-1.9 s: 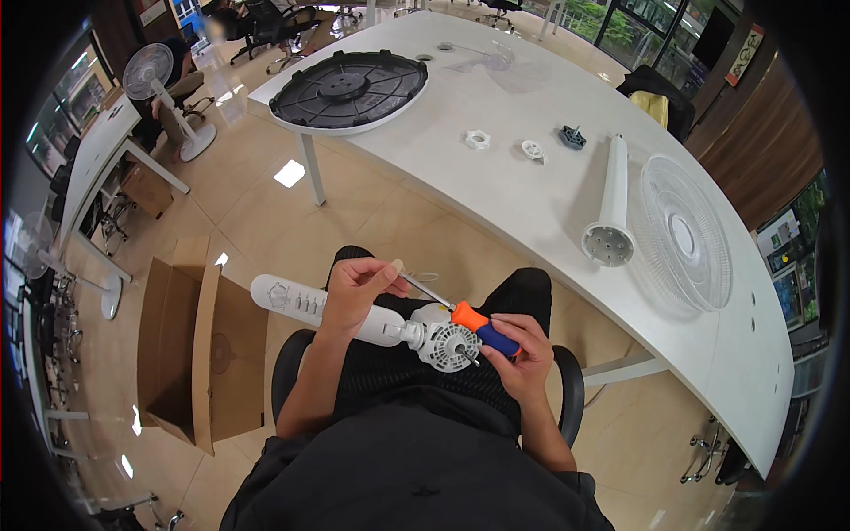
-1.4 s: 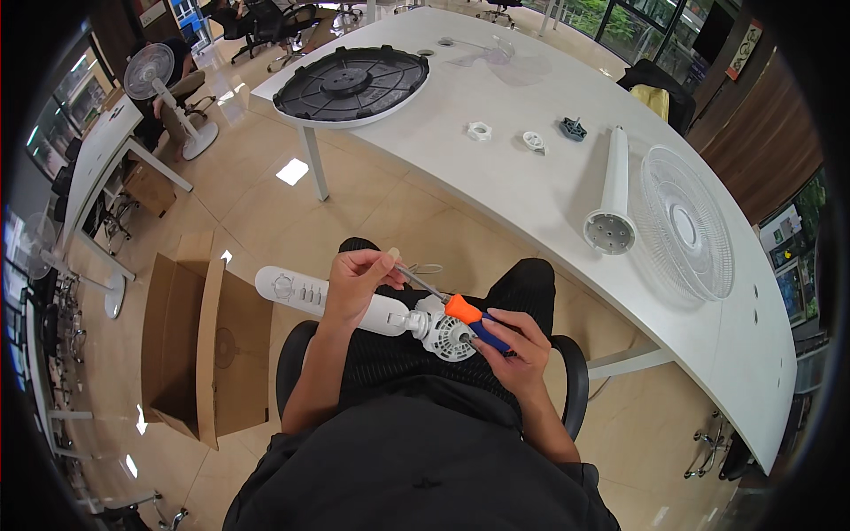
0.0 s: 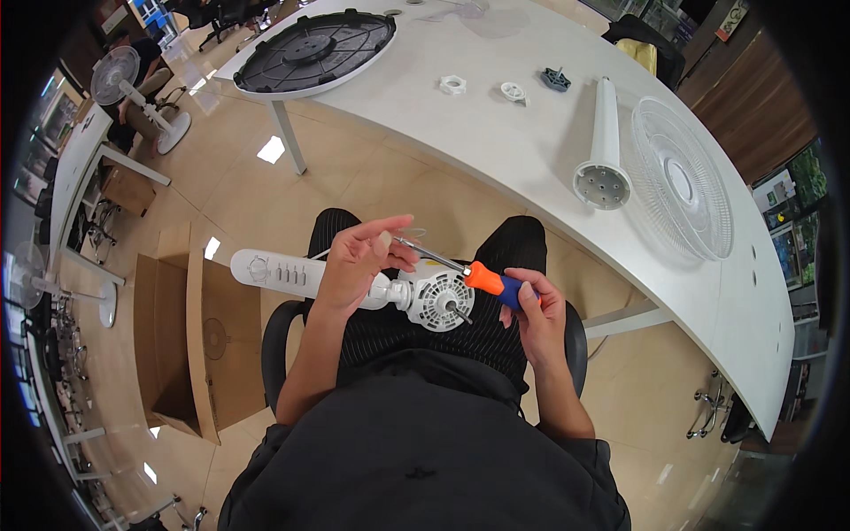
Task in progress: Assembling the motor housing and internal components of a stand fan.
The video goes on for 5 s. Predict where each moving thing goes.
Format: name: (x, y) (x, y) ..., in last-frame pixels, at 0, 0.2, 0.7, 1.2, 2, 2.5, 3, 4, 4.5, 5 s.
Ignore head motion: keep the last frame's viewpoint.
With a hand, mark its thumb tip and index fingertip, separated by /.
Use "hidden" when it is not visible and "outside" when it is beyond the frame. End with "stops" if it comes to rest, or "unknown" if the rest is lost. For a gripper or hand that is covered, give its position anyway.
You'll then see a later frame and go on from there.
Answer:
orange and blue screwdriver: (479, 276) (501, 281) (568, 324) (507, 311) (483, 311) (474, 314) (479, 316) (486, 315) (479, 319) (477, 312)
left hand: (384, 240)/(407, 227) (416, 327)/(422, 262) (412, 317)/(419, 256) (411, 312)/(419, 256) (418, 312)/(422, 261) (421, 316)/(428, 256) (423, 317)/(430, 255) (424, 316)/(431, 255) (421, 318)/(428, 258) (412, 313)/(420, 257)
right hand: (521, 283)/(505, 273) (547, 289)/(532, 275) (605, 327)/(601, 313) (530, 320)/(534, 306) (497, 324)/(509, 302) (503, 319)/(508, 299) (502, 327)/(514, 296) (516, 314)/(519, 297) (505, 322)/(509, 302) (496, 325)/(507, 295)

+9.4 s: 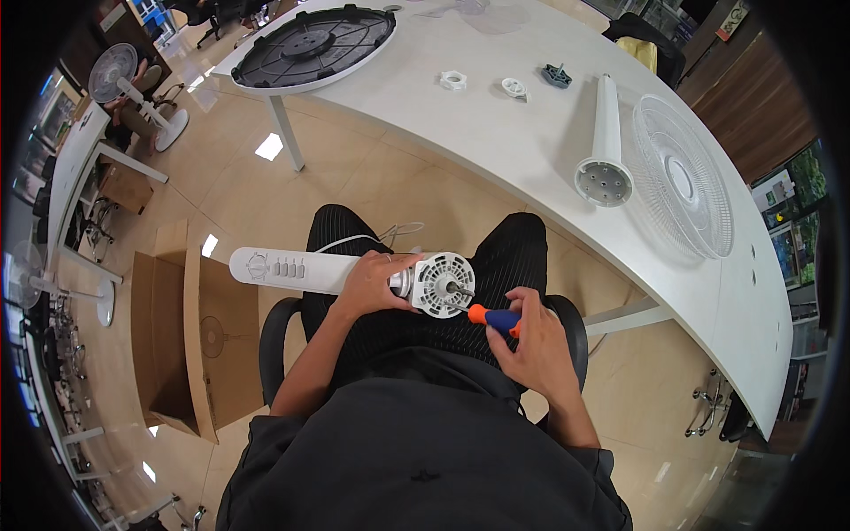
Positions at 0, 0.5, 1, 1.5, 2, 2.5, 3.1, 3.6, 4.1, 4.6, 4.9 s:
orange and blue screwdriver: (478, 315) (478, 312) (478, 310) (483, 304) (477, 304) (464, 295) (465, 297) (457, 284) stops
white fan motor with control column: (360, 276) (359, 276) (359, 276) (362, 276) (359, 277) (333, 272) (353, 267) (364, 267) (368, 263) (372, 266) (353, 262)
left hand: (413, 308)/(421, 256) (414, 307)/(421, 256) (412, 306)/(420, 253) (413, 305)/(421, 251) (410, 304)/(418, 255) (396, 302)/(400, 251) (390, 295)/(396, 243) (403, 290)/(403, 249) (401, 288)/(403, 247) (408, 290)/(407, 252) (401, 293)/(402, 245)
right hand: (490, 320)/(511, 295) (485, 319)/(510, 300) (499, 323)/(516, 302) (496, 312)/(518, 290) (493, 310)/(516, 291) (470, 299)/(496, 282) (460, 301)/(482, 274) (455, 297)/(484, 267) (453, 300)/(479, 273) (454, 302)/(472, 275) (457, 299)/(475, 282)

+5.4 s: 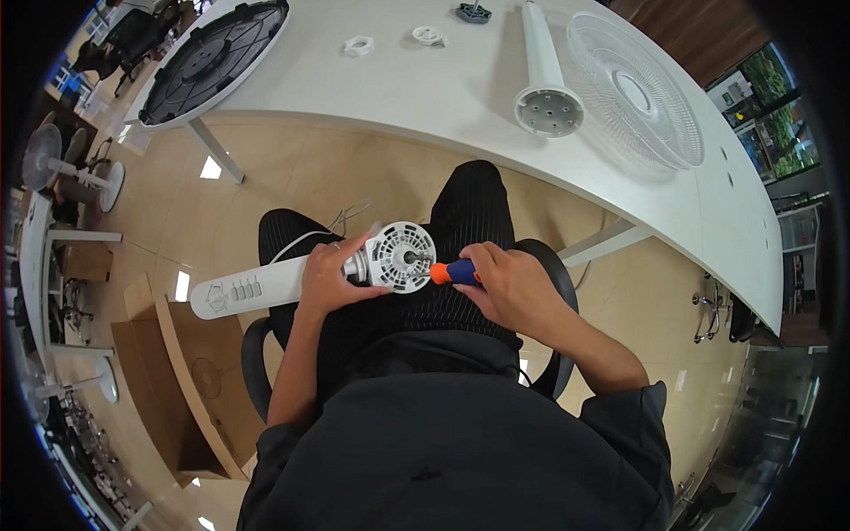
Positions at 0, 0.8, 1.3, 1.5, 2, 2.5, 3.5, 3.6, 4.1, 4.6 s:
orange and blue screwdriver: (441, 272) (456, 256) (457, 254) (453, 249) (453, 242) (452, 243) (455, 241) (449, 243) stops
right hand: (463, 291)/(469, 263) (484, 274)/(487, 244) (483, 269)/(482, 240) (480, 260)/(481, 231) (481, 247)/(497, 222) (470, 246)/(482, 203) (475, 235)/(491, 212) (469, 235)/(486, 211) (464, 241)/(481, 213) (467, 245)/(475, 217)

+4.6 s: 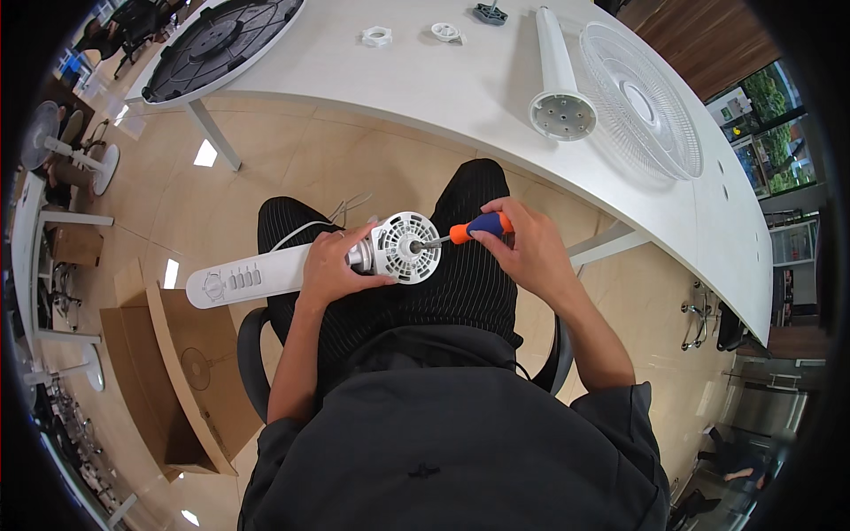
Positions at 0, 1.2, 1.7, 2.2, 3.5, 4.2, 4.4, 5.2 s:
orange and blue screwdriver: (460, 234) (445, 226) (443, 223) (437, 218) (436, 212) (424, 246) stops
right hand: (478, 240)/(488, 213) (472, 238)/(473, 213) (470, 217)/(478, 205) (453, 217)/(461, 182) (453, 214)/(465, 185) (449, 253)/(451, 224) stops

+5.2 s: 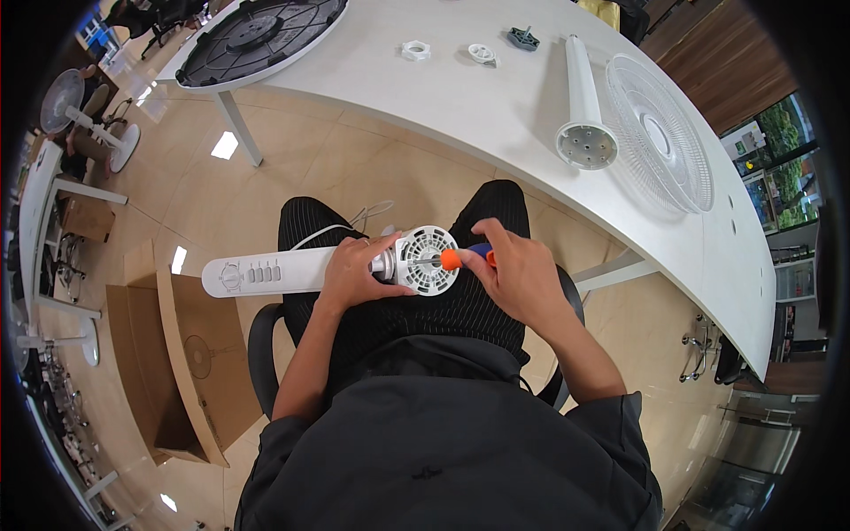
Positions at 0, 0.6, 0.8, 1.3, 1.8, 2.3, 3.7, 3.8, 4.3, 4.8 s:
orange and blue screwdriver: (452, 259) (449, 262) (451, 260) (454, 260) (455, 261) (452, 257) (444, 264) (441, 262) (519, 239) (536, 239)
right hand: (475, 268)/(480, 242) (465, 264)/(480, 237) (472, 255)/(493, 229) (473, 261)/(490, 230) (477, 256)/(493, 228) (468, 273)/(480, 242) (450, 277)/(461, 248) (453, 276)/(463, 248) (544, 244)/(557, 223) (564, 236)/(562, 229)

